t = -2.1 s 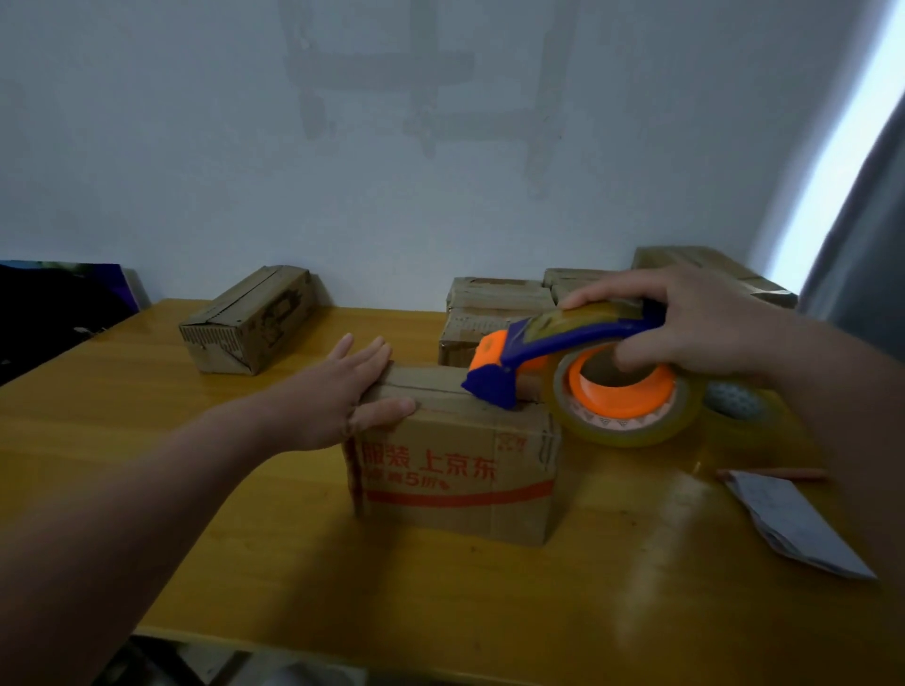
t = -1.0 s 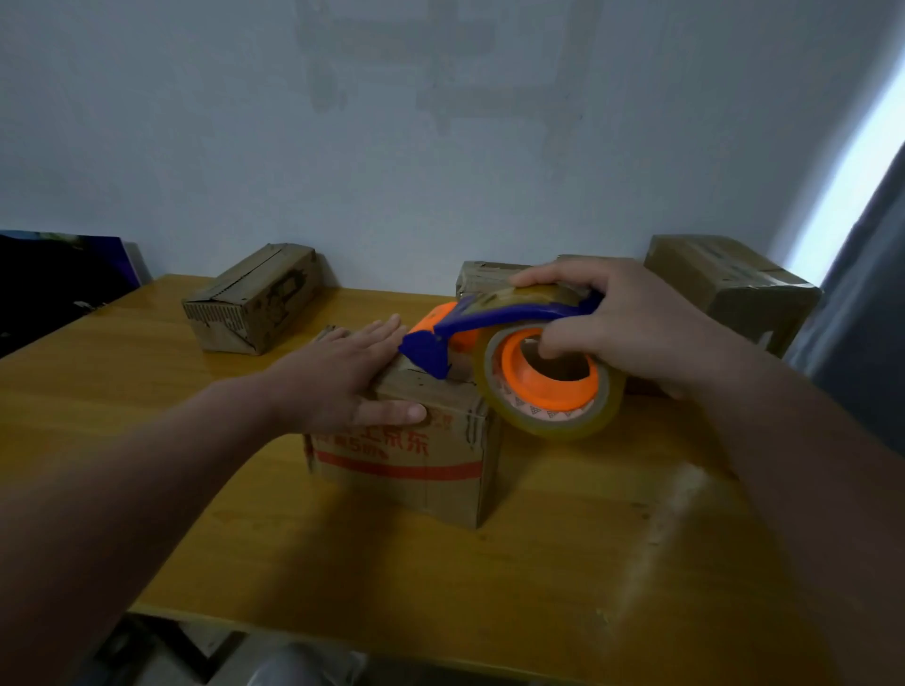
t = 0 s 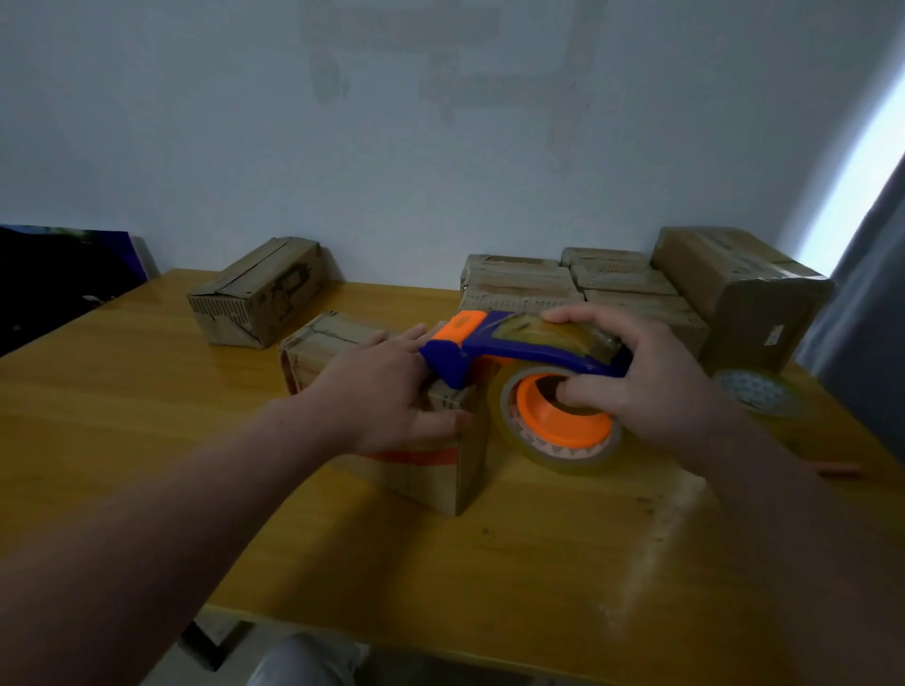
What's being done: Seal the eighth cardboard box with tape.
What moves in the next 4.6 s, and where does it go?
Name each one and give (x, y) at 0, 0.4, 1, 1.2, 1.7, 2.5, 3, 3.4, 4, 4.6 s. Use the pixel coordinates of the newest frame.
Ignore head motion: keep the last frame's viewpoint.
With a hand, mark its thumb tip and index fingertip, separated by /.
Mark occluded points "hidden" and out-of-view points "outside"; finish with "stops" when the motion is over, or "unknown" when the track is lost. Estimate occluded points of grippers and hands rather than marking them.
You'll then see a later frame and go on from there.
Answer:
cardboard box with red print: (390, 416) (392, 411) (389, 408) (391, 407) (394, 396) (394, 389) (364, 379) stops
blue and orange tape dispenser: (537, 376) (620, 414) (581, 417) (578, 410) (593, 447) (555, 443) (519, 368) (495, 349) (497, 356) (494, 385)
left hand: (484, 416)/(470, 361) (460, 413)/(478, 337) (461, 414)/(482, 342) (462, 407)/(484, 339) (414, 404)/(469, 343) (432, 408)/(459, 327) (385, 359)/(405, 300) (394, 321)/(406, 333) (291, 337)/(291, 361) (306, 361)/(312, 389)
right hand: (549, 388)/(538, 312) (622, 437)/(615, 344) (567, 406)/(543, 350) (567, 392)/(546, 349) (571, 428)/(569, 383) (561, 448)/(558, 387) (544, 405)/(521, 308) (520, 387)/(491, 284) (528, 375)/(462, 289) (514, 406)/(467, 328)

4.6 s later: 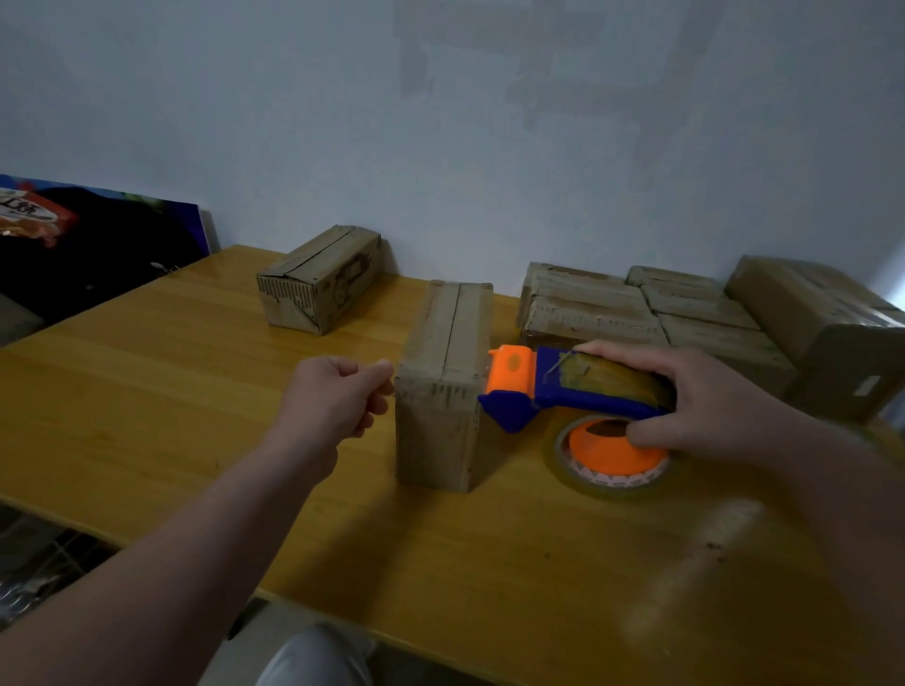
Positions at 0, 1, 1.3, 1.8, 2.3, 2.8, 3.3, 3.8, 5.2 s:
cardboard box with red print: (444, 386) (447, 385) (445, 385) (458, 383) (461, 384) (455, 385) (455, 388) (446, 383) (451, 444)
blue and orange tape dispenser: (588, 410) (581, 434) (578, 437) (595, 435) (614, 456) (595, 467) (636, 456) (633, 483) (659, 514)
left hand: (386, 359)/(390, 389) (396, 421)/(415, 373) (411, 389)/(386, 308) (477, 414)/(502, 331) (469, 393)/(497, 335) (465, 384)/(495, 333) (466, 386)/(497, 334) (438, 383)/(468, 349) (519, 375)/(472, 290)
right hand: (604, 434)/(567, 347) (595, 452)/(576, 366) (591, 452)/(573, 366) (606, 453)/(577, 358) (607, 460)/(566, 380) (594, 457)/(549, 405) (605, 435)/(620, 377) (603, 478)/(600, 429) (523, 339)/(526, 351)

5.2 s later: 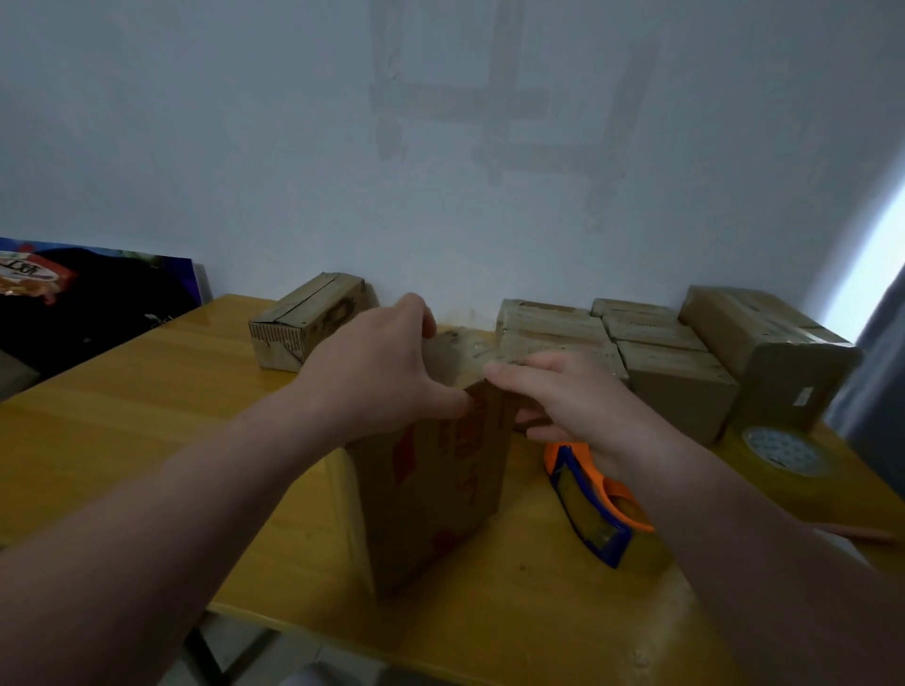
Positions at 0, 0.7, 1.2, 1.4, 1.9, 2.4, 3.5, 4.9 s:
cardboard box with red print: (424, 460) (428, 473) (429, 471) (424, 471) (431, 475) (431, 424) (475, 459) (474, 458)
left hand: (479, 397)/(438, 327) (483, 404)/(438, 345) (487, 409)/(435, 337) (497, 404)/(428, 310) (503, 418)/(487, 335) (465, 331)/(467, 308) (429, 401)/(450, 423) (404, 396)/(462, 385)
right hand: (481, 366)/(486, 377) (499, 345)/(518, 399) (547, 326)/(524, 369) (511, 347)/(501, 335) (505, 342)/(502, 363) (488, 305)/(488, 319) (482, 597)/(447, 432) (472, 578)/(448, 449)

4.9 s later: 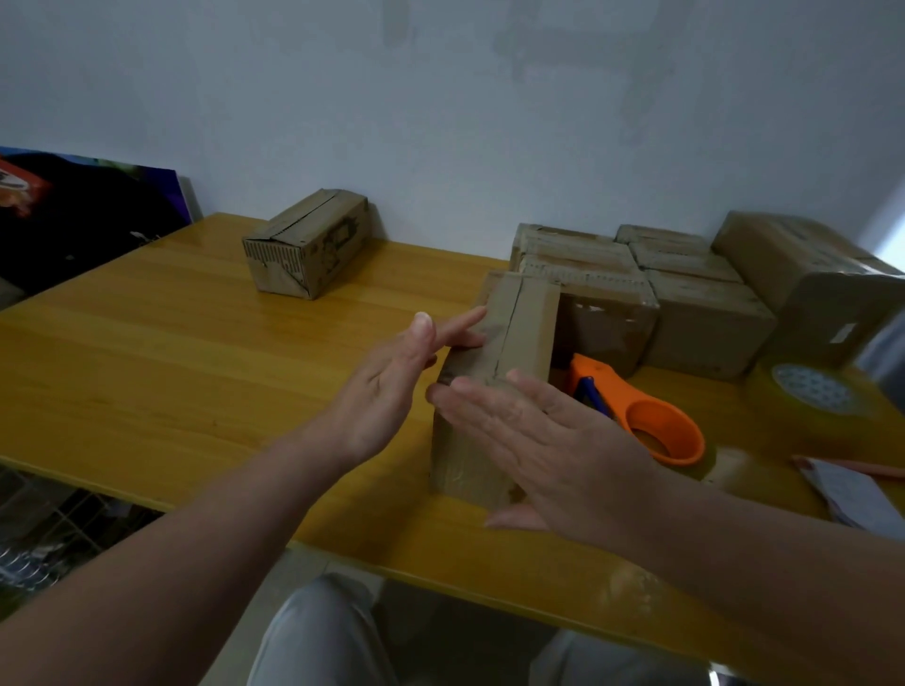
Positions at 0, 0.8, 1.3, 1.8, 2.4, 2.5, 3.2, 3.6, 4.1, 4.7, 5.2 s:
cardboard box with red print: (495, 385) (488, 391) (448, 363) (474, 374) (453, 342) (457, 341) (450, 338) stops
blue and orange tape dispenser: (632, 414) (637, 431) (631, 389) (626, 411) (630, 356) (634, 336) (595, 309) (645, 322) (640, 333) (581, 381) (575, 389)
left hand: (423, 310)/(484, 305) (563, 347)/(509, 295) (436, 341)/(491, 282) (480, 313)/(521, 287) (452, 346)/(500, 282) (486, 320)/(497, 254) (470, 285)/(482, 304) (366, 276)/(368, 293) (378, 296)/(378, 318) (394, 335)/(400, 353) (389, 316)/(397, 288)
right hand: (488, 505)/(465, 375) (576, 409)/(588, 380) (633, 377)/(620, 337) (605, 407)/(630, 364) (632, 385)/(638, 303) (636, 372)/(658, 282) (605, 360)/(601, 248) (650, 363)/(633, 258) (645, 370)/(626, 275) (598, 412)/(575, 330) (589, 423)/(573, 336)

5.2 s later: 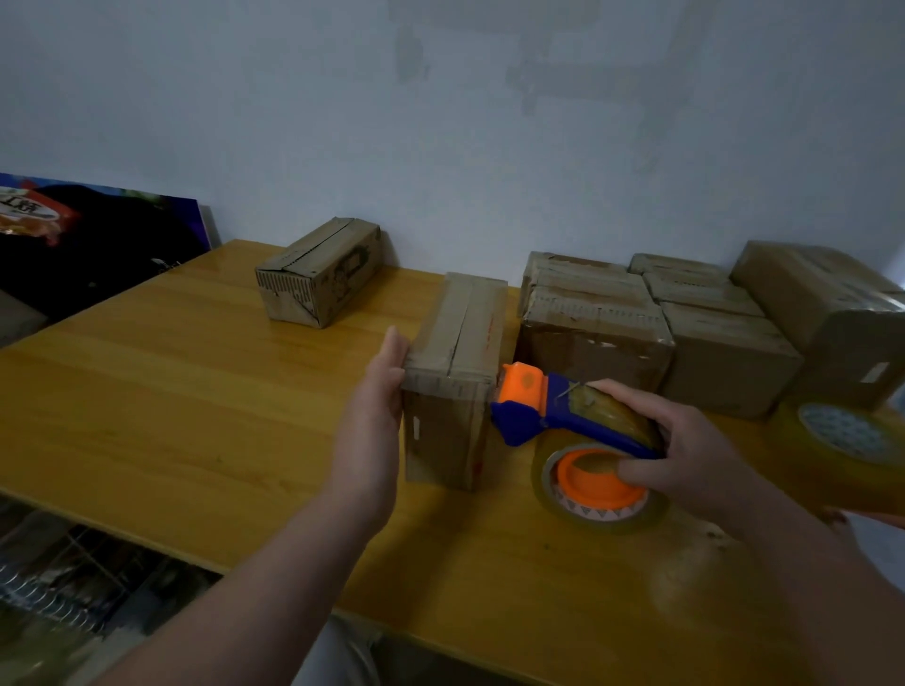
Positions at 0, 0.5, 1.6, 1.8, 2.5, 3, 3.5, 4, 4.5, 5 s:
cardboard box with red print: (454, 382) (454, 381) (464, 378) (466, 379) (464, 379) (461, 381) (436, 369) (430, 464) (451, 479) (449, 491)
blue and orange tape dispenser: (585, 438) (582, 447) (593, 455) (628, 476) (582, 456) (605, 497) (644, 462) (654, 511) stops
left hand: (393, 360)/(402, 329) (411, 358)/(406, 306) (453, 388)/(497, 323) (457, 385)/(498, 322) (455, 381)/(499, 321) (454, 379)/(496, 325) (440, 280)/(457, 279) (518, 298)/(527, 303) (545, 412)/(552, 362) (537, 428)/(553, 357)
right hand: (601, 471)/(583, 380) (593, 479)/(586, 385) (587, 484)/(595, 385) (620, 511)/(624, 395) (568, 446)/(545, 387) (578, 471)/(585, 447) (655, 481)/(627, 423) (534, 377)/(530, 325) (548, 388)/(542, 350) (551, 423)/(544, 356)

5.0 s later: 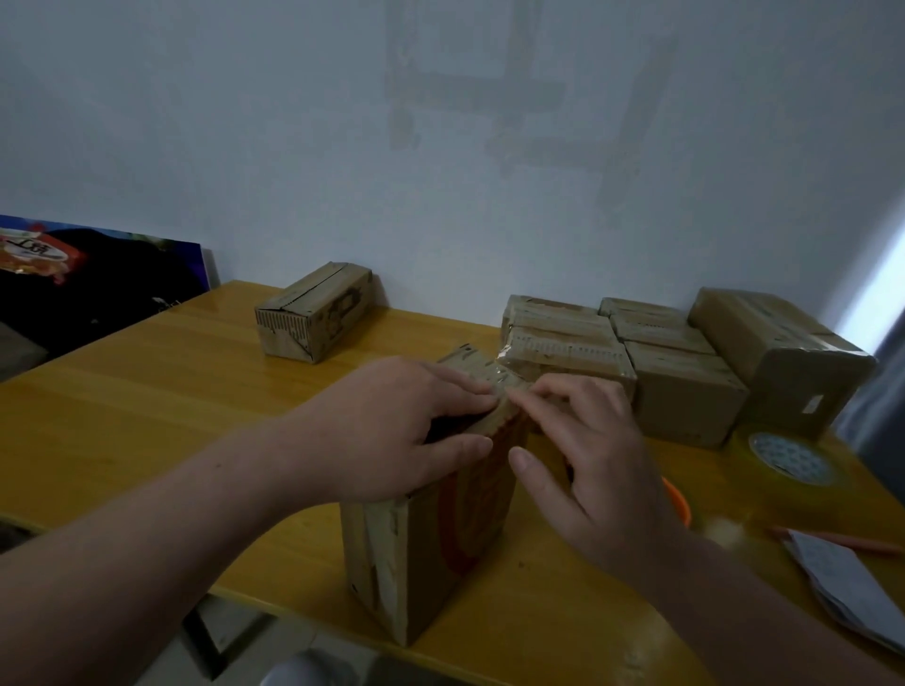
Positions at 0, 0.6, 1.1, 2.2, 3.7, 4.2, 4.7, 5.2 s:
cardboard box with red print: (428, 498) (430, 495) (435, 492) (434, 483) (492, 453) stops
left hand: (500, 438)/(517, 384) (501, 438)/(517, 387) (504, 438)/(521, 383) (470, 376)/(498, 342) (467, 448)/(469, 448) (485, 520)/(479, 398) (472, 525)/(481, 395) (462, 528)/(480, 399)
right hand: (515, 439)/(511, 384) (500, 377)/(514, 368) (513, 345)/(517, 389) (519, 363)/(533, 331) (474, 543)/(461, 394) (476, 554)/(436, 425) (481, 533)/(449, 419) (503, 565)/(457, 453)

